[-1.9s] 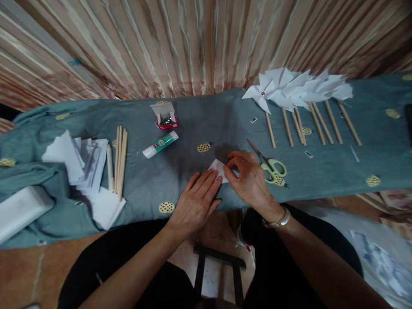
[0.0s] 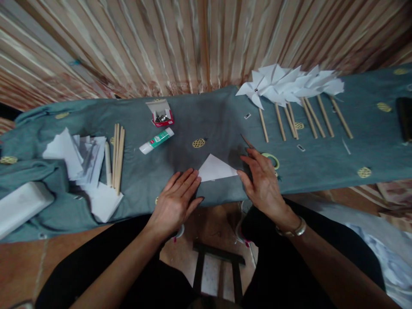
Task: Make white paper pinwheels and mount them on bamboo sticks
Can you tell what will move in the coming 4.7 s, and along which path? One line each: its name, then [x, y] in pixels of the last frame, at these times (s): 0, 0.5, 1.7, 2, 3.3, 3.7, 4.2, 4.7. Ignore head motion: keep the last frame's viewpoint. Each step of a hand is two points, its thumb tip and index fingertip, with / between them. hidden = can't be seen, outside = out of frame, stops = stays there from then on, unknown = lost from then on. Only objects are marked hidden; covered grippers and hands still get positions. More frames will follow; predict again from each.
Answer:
white paper square with diagonal creases: [216, 169] [214, 170] [205, 162] [204, 165] [192, 113] [187, 113] [186, 111] [203, 120]
green-handled scissors: [262, 158] [262, 158] [262, 158] [262, 158] [247, 150] [240, 149] [241, 166] [235, 167]
left hand: [201, 197]/[202, 179] [191, 199]/[196, 185] [180, 170]/[187, 165] [186, 169]/[197, 181] [179, 123]/[183, 132] [175, 122]/[180, 131] [173, 121]/[177, 131] [192, 128]/[194, 135]
right hand: [239, 171]/[239, 157] [241, 172]/[239, 160] [235, 168]/[232, 169] [238, 167]/[233, 168] [250, 167]/[246, 154] [246, 157]/[238, 149] [247, 169]/[227, 161] [239, 177]/[225, 165]

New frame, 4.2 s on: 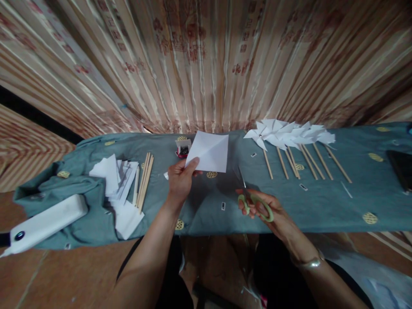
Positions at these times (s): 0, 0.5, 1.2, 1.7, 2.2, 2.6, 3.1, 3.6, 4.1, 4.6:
white paper square with diagonal creases: [209, 152] [221, 159] [222, 160] [222, 160] [222, 160] [221, 161] [224, 163] stops
left hand: [199, 158]/[200, 165] [212, 164]/[213, 169] [214, 164]/[213, 170] [213, 166]/[213, 172] [212, 165]/[213, 172] [213, 165]/[213, 173] [214, 168]/[215, 174] [215, 168]/[216, 173] [217, 168]/[215, 173] [214, 170]/[212, 172]
right hand: [256, 203]/[239, 193] [249, 208]/[237, 196] [247, 209]/[235, 196] [246, 209]/[237, 197] [245, 209]/[237, 198] [244, 209]/[237, 199] [245, 208]/[237, 199] [244, 207]/[237, 198] [248, 211]/[239, 199] [244, 217]/[237, 202]

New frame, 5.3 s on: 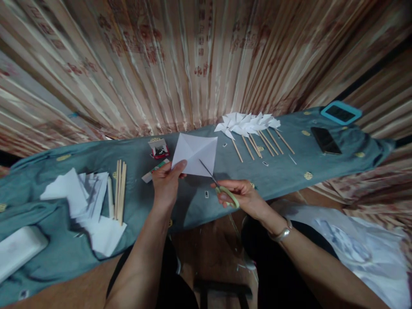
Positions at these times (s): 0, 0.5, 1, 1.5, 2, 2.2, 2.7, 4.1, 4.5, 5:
white paper square with diagonal creases: [196, 154] [192, 153] [188, 159] [191, 155] [193, 153] [194, 153] [195, 153] [196, 154] [186, 150] [206, 164]
green-handled scissors: [218, 185] [218, 188] [212, 191] [213, 190] [216, 188] [216, 188] [217, 188] [216, 186] [218, 188] [248, 158]
left hand: [187, 161]/[186, 162] [185, 161]/[180, 161] [179, 164]/[176, 166] [180, 161]/[180, 162] [182, 160]/[182, 163] [183, 159]/[183, 163] [185, 159]/[185, 162] [186, 160]/[185, 160] [178, 156]/[177, 159] [196, 166]/[193, 171]
right hand: [218, 197]/[212, 187] [217, 203]/[209, 189] [212, 205]/[204, 193] [212, 201]/[205, 191] [215, 200]/[209, 189] [216, 198]/[209, 189] [217, 197]/[211, 188] [216, 195]/[211, 189] [218, 200]/[212, 192] [237, 170]/[239, 160]

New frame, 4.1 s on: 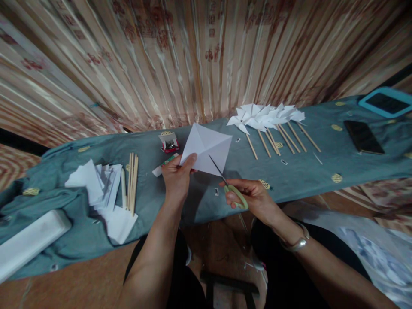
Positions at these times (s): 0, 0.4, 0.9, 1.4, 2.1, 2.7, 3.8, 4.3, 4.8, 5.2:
white paper square with diagonal creases: [207, 149] [196, 145] [217, 160] [232, 182] [234, 163] [226, 164] [204, 154] stops
green-handled scissors: [227, 185] [229, 187] [265, 155] [257, 161] [263, 154] [254, 160] [237, 184] [226, 196] stops
left hand: [196, 154]/[195, 155] [187, 151]/[187, 154] [206, 161]/[203, 166] [222, 177]/[220, 178] [232, 174]/[227, 160] [231, 173]/[224, 170] [210, 159]/[203, 157] stops
right hand: [226, 195]/[222, 188] [229, 200]/[223, 190] [251, 168]/[254, 157] [247, 176]/[244, 158] [248, 164]/[251, 156] [240, 170]/[242, 163] [232, 192]/[226, 186] [222, 209]/[216, 201] stops

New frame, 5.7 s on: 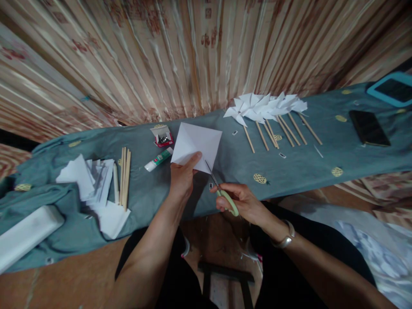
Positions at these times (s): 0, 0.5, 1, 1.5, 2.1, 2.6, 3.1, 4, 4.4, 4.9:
white paper square with diagonal creases: [197, 148] [197, 147] [197, 147] [199, 148] [204, 151] [206, 152] [208, 153] [209, 151] [198, 148] [211, 152]
green-handled scissors: [220, 190] [220, 190] [219, 190] [222, 188] [223, 186] [223, 185] [224, 184] [223, 184] [221, 187] [251, 154]
left hand: [202, 153]/[196, 151] [203, 154]/[196, 152] [202, 154]/[196, 151] [205, 158]/[200, 157] [208, 162]/[205, 160] [210, 163]/[206, 165] [211, 164]/[207, 165] [212, 163]/[208, 167] [204, 157]/[198, 155] [211, 163]/[206, 155]
right hand: [215, 201]/[210, 196] [214, 202]/[209, 196] [213, 202]/[209, 195] [215, 200]/[211, 193] [215, 198]/[213, 192] [216, 198]/[213, 190] [217, 196]/[214, 191] [216, 196]/[215, 191] [215, 200]/[213, 194] [240, 161]/[239, 158]

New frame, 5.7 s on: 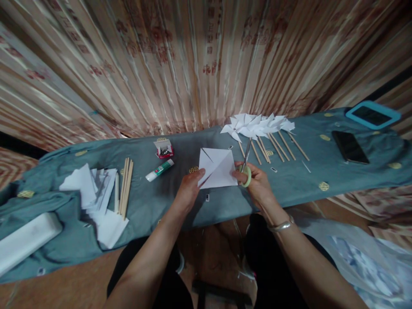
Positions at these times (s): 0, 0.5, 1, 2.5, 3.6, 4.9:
white paper square with diagonal creases: [217, 167] [205, 166] [189, 158] [193, 159] stops
green-handled scissors: [245, 165] [232, 166] [217, 181] [214, 191] stops
left hand: [207, 170]/[212, 173] [205, 167]/[203, 165] [185, 159]/[185, 156] [188, 159]/[190, 158] [188, 160]/[189, 157] [191, 161]/[192, 160]
right hand: [231, 173]/[235, 166] [218, 175]/[224, 169] [214, 187]/[207, 186] [213, 199]/[208, 199] stops

